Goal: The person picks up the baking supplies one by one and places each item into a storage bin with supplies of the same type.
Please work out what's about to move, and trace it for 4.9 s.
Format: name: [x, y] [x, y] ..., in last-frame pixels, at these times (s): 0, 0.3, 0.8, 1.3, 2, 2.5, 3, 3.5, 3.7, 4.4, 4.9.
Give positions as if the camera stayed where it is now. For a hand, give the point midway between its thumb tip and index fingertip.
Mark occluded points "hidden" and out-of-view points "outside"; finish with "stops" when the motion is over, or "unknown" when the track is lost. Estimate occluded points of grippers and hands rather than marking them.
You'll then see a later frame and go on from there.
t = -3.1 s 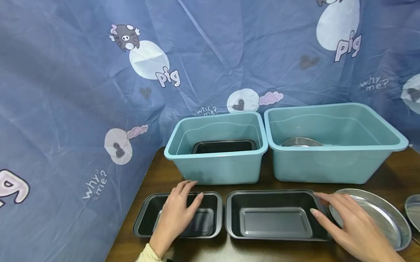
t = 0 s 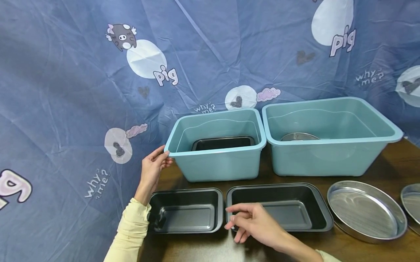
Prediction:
right hand: [225, 210] [223, 210] [221, 213] [216, 211] [213, 209] [210, 211] [210, 211] [212, 205] [213, 202] [217, 195] [222, 194]

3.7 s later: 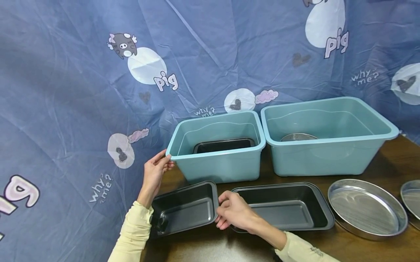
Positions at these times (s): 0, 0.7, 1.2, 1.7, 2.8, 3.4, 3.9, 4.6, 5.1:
small dark loaf pan: [181, 210] [184, 210] [188, 207] [192, 202] [211, 195] [220, 191] [225, 187] [231, 168] [233, 158]
right hand: [215, 204] [219, 196] [223, 195] [227, 192] [247, 186] [258, 183] [266, 180] [276, 167] [278, 158]

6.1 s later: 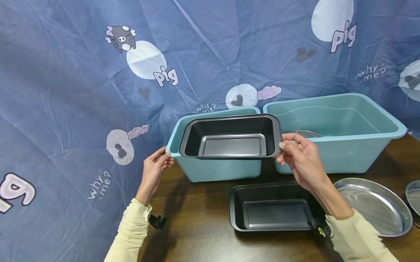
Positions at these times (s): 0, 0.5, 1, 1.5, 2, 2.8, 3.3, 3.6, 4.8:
small dark loaf pan: [231, 138] [230, 133] [227, 131] [224, 130] [224, 128] [224, 128] [226, 137] [225, 142] [225, 142]
right hand: [275, 140] [270, 136] [265, 133] [261, 131] [260, 128] [252, 124] [246, 126] [247, 127] [257, 134]

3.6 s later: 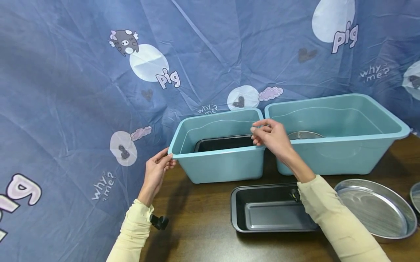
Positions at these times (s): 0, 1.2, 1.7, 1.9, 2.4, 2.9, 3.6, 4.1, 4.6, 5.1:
right hand: [248, 128] [258, 135] [261, 136] [263, 138] [266, 142] [275, 149] [287, 159] [300, 169] [313, 178] [320, 182]

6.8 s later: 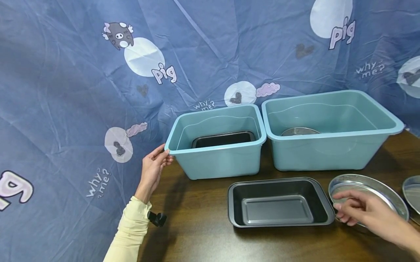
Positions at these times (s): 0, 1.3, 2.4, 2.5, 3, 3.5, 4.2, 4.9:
large dark loaf pan: [280, 203] [280, 203] [281, 202] [281, 202] [285, 202] [284, 197] [283, 187] [284, 181]
right hand: [326, 199] [321, 200] [324, 198] [324, 197] [326, 197] [326, 193] [328, 186] [330, 184]

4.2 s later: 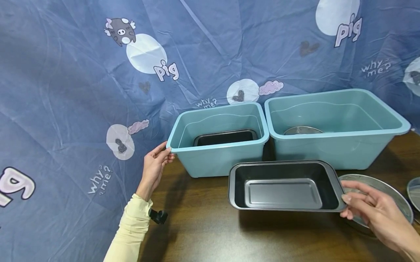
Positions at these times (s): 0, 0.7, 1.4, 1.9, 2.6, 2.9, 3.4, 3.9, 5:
large dark loaf pan: [286, 187] [287, 181] [284, 177] [282, 172] [276, 165] [275, 160] [275, 151] [271, 145] [256, 132]
right hand: [332, 186] [334, 184] [332, 178] [331, 174] [327, 166] [326, 161] [325, 154] [320, 146] [300, 134]

